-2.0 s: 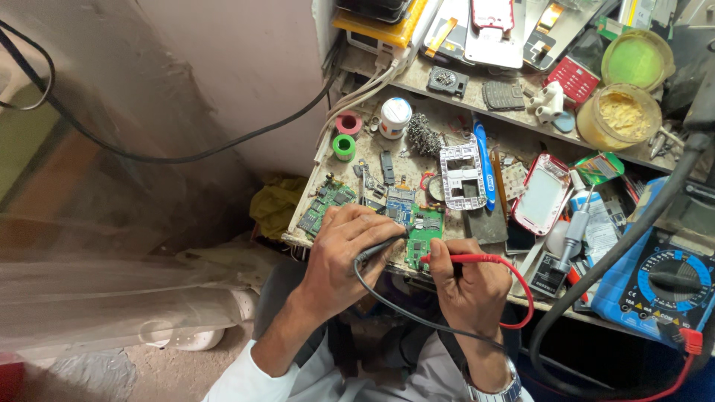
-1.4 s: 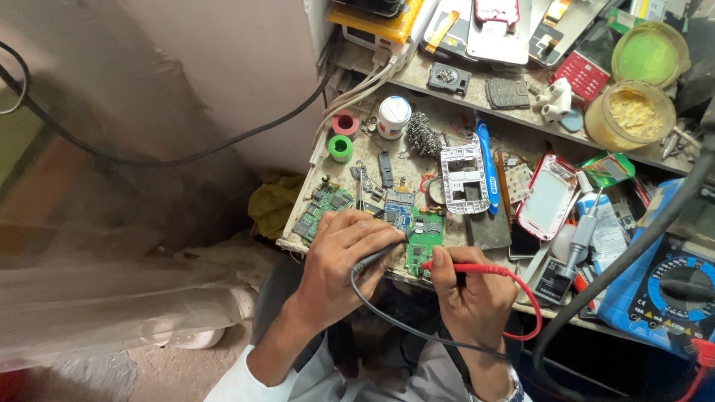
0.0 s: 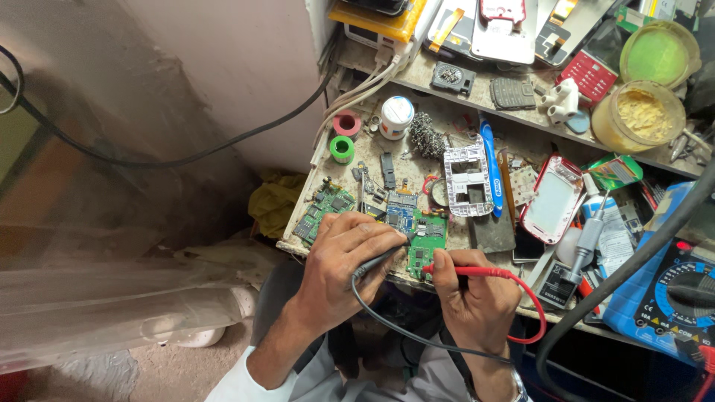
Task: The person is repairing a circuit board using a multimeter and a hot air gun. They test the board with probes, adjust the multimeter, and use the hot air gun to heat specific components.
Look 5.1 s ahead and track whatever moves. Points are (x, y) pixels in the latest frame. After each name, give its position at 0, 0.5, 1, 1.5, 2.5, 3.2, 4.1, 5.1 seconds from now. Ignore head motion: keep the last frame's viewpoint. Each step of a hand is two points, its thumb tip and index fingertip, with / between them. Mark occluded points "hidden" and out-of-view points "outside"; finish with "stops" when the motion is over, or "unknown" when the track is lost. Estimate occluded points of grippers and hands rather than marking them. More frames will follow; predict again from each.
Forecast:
red multimeter probe: (467, 271) (469, 271) (470, 272) (472, 276) (402, 374) hidden hidden hidden
black multimeter probe: (378, 259) (377, 258) (369, 258) (367, 264) (401, 370) hidden hidden hidden
metal tweezers: (362, 198) (362, 198) (362, 198) (362, 198) (362, 198) (361, 211) (579, 306) (605, 330)
white phone inner frame: (468, 181) (468, 181) (468, 181) (468, 181) (468, 181) (468, 181) (469, 181) (566, 214)
left hand: (401, 256)/(400, 236) (400, 255)/(399, 236) (395, 260)/(394, 240) (395, 265)/(393, 247) (382, 382)/(379, 372) (376, 257)/(350, 262) (453, 250)/(450, 234) (507, 251)/(505, 246)
right hand: (437, 252)/(445, 259) (441, 251)/(448, 259) (439, 254)/(445, 262) (446, 258)/(449, 265) (394, 376)/(404, 345) (426, 340)/(429, 331) (556, 312)/(538, 295) (595, 330)/(581, 306)

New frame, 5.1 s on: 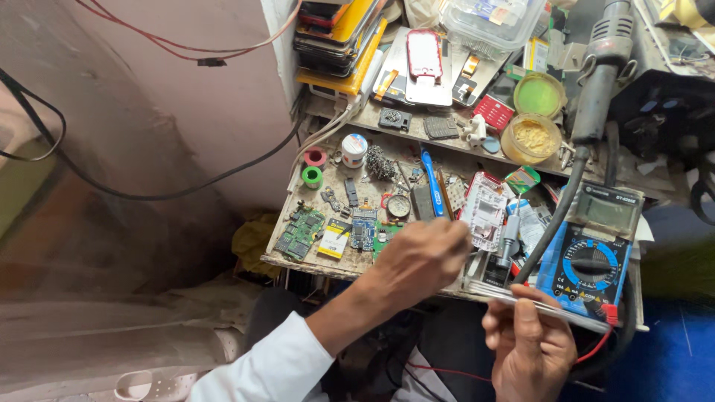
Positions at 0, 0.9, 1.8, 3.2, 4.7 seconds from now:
metal tweezers: (536, 305) (441, 222) (443, 218) (446, 219) (423, 325)
left hand: (453, 249)/(450, 244) (388, 228)/(385, 204) (384, 229)/(384, 205) (382, 231)/(386, 204) (383, 273)/(386, 256)
right hand: (527, 304)/(517, 289) (414, 211)/(416, 203) (418, 207)/(418, 202) (424, 208)/(422, 204) (405, 305)/(408, 292)

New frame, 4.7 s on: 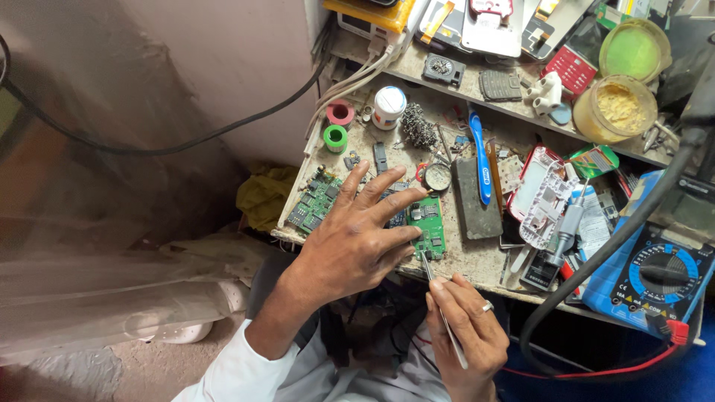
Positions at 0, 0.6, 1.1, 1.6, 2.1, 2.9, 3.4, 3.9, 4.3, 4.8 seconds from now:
blue digital multimeter: (670, 255) (670, 255) (670, 255) (670, 255) (670, 255) (669, 262) (713, 355) (602, 378) (516, 363) (499, 366)
metal tweezers: (444, 309) (444, 311) (408, 280) (369, 247) (329, 212) (294, 349) hidden hidden hidden hidden
left hand: (410, 257)/(415, 238) (413, 256)/(418, 236) (405, 233)/(418, 202) (418, 238)/(416, 214) (367, 233)/(366, 218) (356, 336)/(384, 309) unknown

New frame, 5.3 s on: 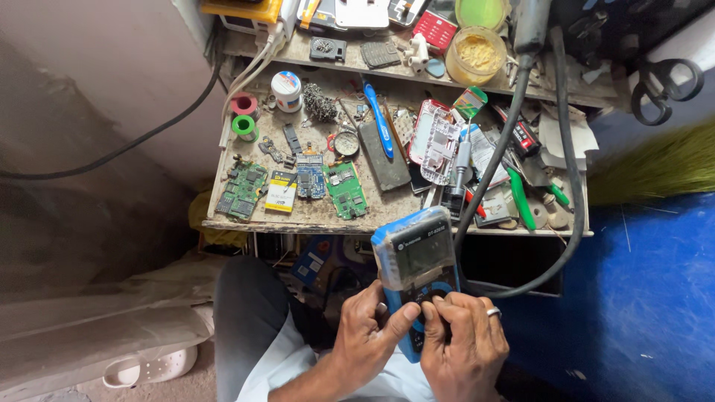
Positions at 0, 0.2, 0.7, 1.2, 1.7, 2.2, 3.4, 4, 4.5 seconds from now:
blue digital multimeter: (418, 279) (417, 278) (483, 318) (642, 361) (456, 250) hidden hidden hidden hidden
metal tweezers: hidden hidden (425, 348) (393, 314) (369, 289) (351, 270) (262, 203) (272, 206) (268, 217)
left hand: (416, 308)/(408, 287) (418, 308)/(411, 284) (446, 375)/(449, 323) (419, 345)/(430, 333) (373, 230)/(369, 226) (358, 272)/(363, 259) (246, 196)/(271, 189) (258, 198)/(282, 196) (260, 208)/(281, 204)
right hand: (423, 301)/(439, 304) (428, 295)/(442, 302) (516, 360)/(500, 316) (618, 365)/(589, 336) (471, 220)/(465, 216) (455, 184)/(472, 166) (684, 100)/(692, 105) (678, 27)/(693, 29) (577, 61)/(599, 50)

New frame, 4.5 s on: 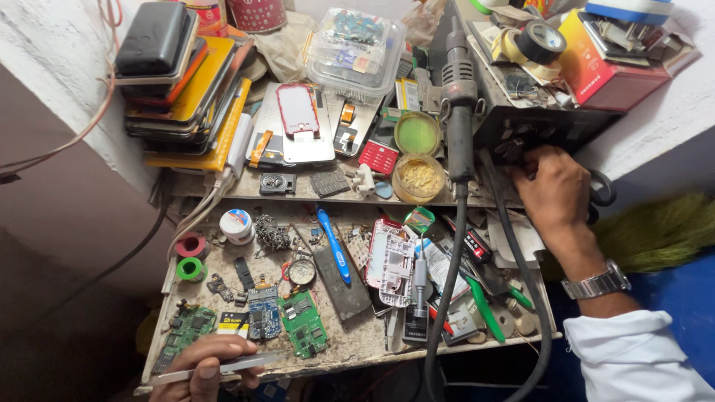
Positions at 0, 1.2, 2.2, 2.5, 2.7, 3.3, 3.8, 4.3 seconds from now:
metal tweezers: (216, 370) (179, 401) outside outside outside (240, 390) (248, 397) (250, 397)
gray hot air gun: (460, 108) (496, 93) (442, 376) (481, 352) (442, 354) (384, 322) (383, 313) (384, 310)
left hand: (205, 362)/(232, 348) outside/(216, 380) outside outside/(283, 398) outside/(218, 384) (266, 383)/(251, 375) (276, 391)/(260, 381) (275, 391)/(262, 382)
right hand: (511, 168)/(528, 160) (497, 140)/(506, 128) outside/(489, 381) (488, 386)/(512, 339) (442, 371)/(467, 319) (357, 336)/(391, 303) (356, 321)/(385, 291) (359, 320)/(386, 294)

